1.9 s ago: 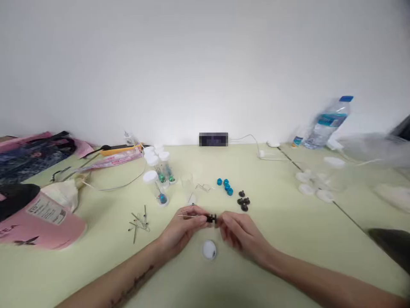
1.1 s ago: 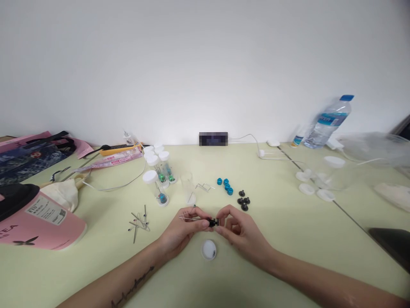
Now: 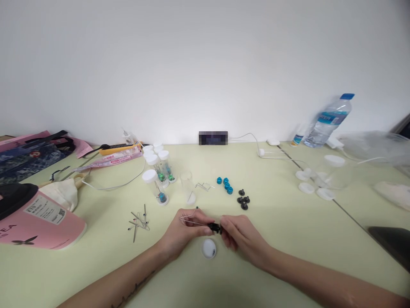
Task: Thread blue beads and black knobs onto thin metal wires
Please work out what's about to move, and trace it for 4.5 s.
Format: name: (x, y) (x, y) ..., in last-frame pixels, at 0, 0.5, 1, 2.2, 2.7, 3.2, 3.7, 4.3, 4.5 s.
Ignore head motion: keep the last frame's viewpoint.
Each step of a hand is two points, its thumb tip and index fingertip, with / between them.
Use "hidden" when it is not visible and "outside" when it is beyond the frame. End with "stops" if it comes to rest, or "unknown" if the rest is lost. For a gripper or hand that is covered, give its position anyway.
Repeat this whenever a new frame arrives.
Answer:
black knob on bent wire: (215, 228) (213, 224) (207, 219) (208, 211) (201, 176) (207, 178) (200, 179) (194, 187) (193, 189)
clear plastic tube: (188, 189) (188, 189) (188, 189) (188, 189) (188, 198) (184, 197) (182, 197) (186, 196) (186, 196)
left hand: (213, 231)/(213, 223) (210, 226)/(211, 220) (208, 217)/(217, 215) (191, 202)/(177, 189) (198, 199)/(196, 186) (193, 197)/(191, 184) (192, 197)/(190, 184) (189, 198)/(189, 185) (188, 197)/(189, 185)
right hand: (221, 217)/(229, 243) (216, 228)/(222, 239) (218, 220)/(225, 241) (235, 192)/(228, 194) (232, 168)/(219, 162) (237, 170)/(221, 167) (232, 172)/(218, 168) (230, 187)/(211, 183) (230, 187)/(212, 184)

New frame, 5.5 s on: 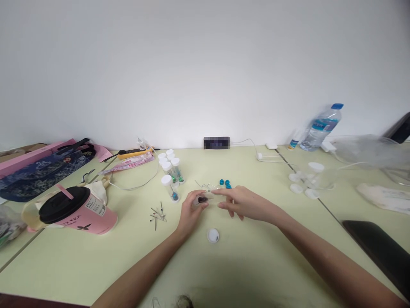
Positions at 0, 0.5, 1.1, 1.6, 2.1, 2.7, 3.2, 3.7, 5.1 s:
clear plastic tube: (204, 198) (209, 198) (201, 190) (197, 189) stops
clear plastic tube: hidden hidden hidden (258, 166) (238, 173) stops
white tube cap: (316, 166) (316, 166) (316, 166) (316, 166) (316, 166) (286, 170) (263, 172) (252, 187) (252, 187)
left hand: (207, 202)/(207, 192) (210, 205)/(210, 193) (205, 199)/(205, 195) (203, 198)/(202, 195) (202, 197)/(201, 196) (202, 197)/(201, 195) (202, 197)/(201, 195) stops

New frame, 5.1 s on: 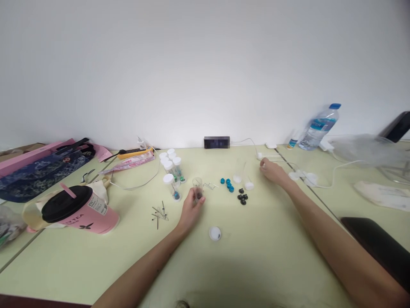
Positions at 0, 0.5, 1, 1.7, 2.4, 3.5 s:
black knob on bent wire: (199, 195) (199, 195) (205, 199) (208, 203) (208, 204) (182, 181)
clear plastic tube: (198, 188) (198, 189) (209, 193) (213, 197) (213, 197) (180, 174)
white tube cap: (249, 185) (249, 185) (247, 165) (225, 186) (220, 188) (179, 166)
left hand: (204, 197)/(203, 197) (203, 197)/(202, 197) (209, 201)/(209, 191) (213, 206)/(214, 192) (212, 207)/(214, 196) (179, 188)/(166, 171)
right hand: (259, 169)/(261, 166) (255, 174)/(260, 175) (242, 168)/(239, 163) (224, 193)/(218, 186) (221, 195)/(212, 185) (185, 182)/(186, 174)

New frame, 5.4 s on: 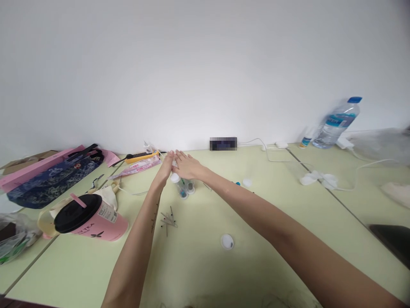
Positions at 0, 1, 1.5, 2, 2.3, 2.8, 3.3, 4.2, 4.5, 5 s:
clear plastic tube: (249, 175) (250, 170) (202, 199) stops
left hand: (171, 154)/(175, 149) (232, 251)/(222, 235) (237, 261)/(230, 243) (214, 221)/(206, 221) (198, 200)/(192, 193) (177, 189)/(174, 185) (168, 207)/(165, 209) (171, 211)/(173, 215) (175, 205)/(174, 207) (175, 205)/(175, 206)
right hand: (169, 167)/(173, 155) (247, 168)/(249, 157) (196, 205)/(195, 188) (237, 187)/(243, 193) (233, 194)/(237, 198) (225, 193)/(227, 191) (216, 186)/(216, 184) (239, 207)/(238, 207) (238, 208)/(238, 207) (237, 210)/(239, 214)

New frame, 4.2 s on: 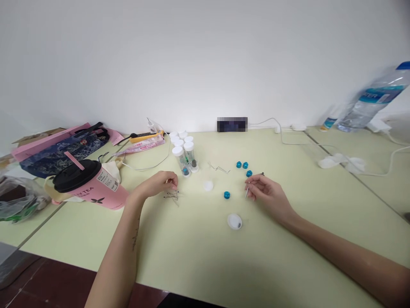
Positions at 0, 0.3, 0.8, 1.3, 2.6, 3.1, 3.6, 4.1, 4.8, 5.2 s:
bent wire with dark tip: hidden hidden hidden (212, 179) (223, 183) (226, 187) stops
bent wire with dark tip: hidden (176, 188) (176, 188) (203, 198) hidden hidden hidden hidden hidden (199, 200)
left hand: (174, 186)/(176, 189) (178, 177)/(176, 179) (178, 177)/(177, 179) (207, 186)/(205, 185) (217, 188)/(214, 186) (220, 189)/(215, 187) (220, 189)/(215, 187) (221, 190)/(216, 187) (215, 196)/(216, 207) (242, 230)/(242, 220)
right hand: (247, 184)/(246, 184) (247, 184)/(246, 184) (246, 187)/(247, 192) (250, 182)/(252, 188) (248, 185)/(250, 190) (247, 185)/(250, 190) (246, 185)/(250, 190) (247, 185)/(250, 190) (248, 187)/(251, 189) (248, 189)/(246, 196)

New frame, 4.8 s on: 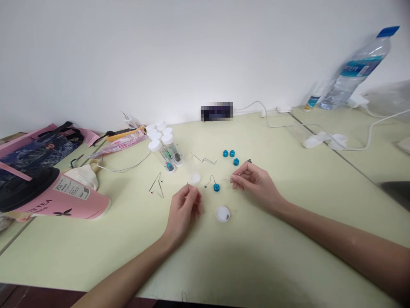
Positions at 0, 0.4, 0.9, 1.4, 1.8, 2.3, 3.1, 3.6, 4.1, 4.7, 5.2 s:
thin silver wire: (229, 178) (228, 186) (221, 213) (221, 211) (221, 214) (222, 217) (230, 189) (233, 174) (234, 171) (244, 169) (269, 156)
bent wire with dark tip: (211, 179) (211, 179) (211, 179) (211, 179) (211, 179) (211, 179) (211, 179) (211, 179) (212, 177) (217, 172) hidden
left hand: (199, 191)/(201, 203) (230, 222)/(229, 212) (222, 220)/(220, 209) (225, 222)/(219, 209) (226, 223)/(220, 211) (226, 224)/(221, 209) (229, 232)/(224, 204) (183, 176)/(180, 174) (222, 192)/(215, 186) (214, 186)/(224, 180) (231, 166)/(227, 168)
right hand: (233, 177)/(237, 179) (234, 179)/(232, 187) (234, 205)/(225, 211) (237, 203)/(228, 210) (237, 206)/(229, 214) (237, 208)/(229, 215) (239, 185)/(235, 190) (240, 171)/(240, 177) (240, 168)/(240, 174) (248, 162)/(246, 171) (270, 144)/(264, 146)

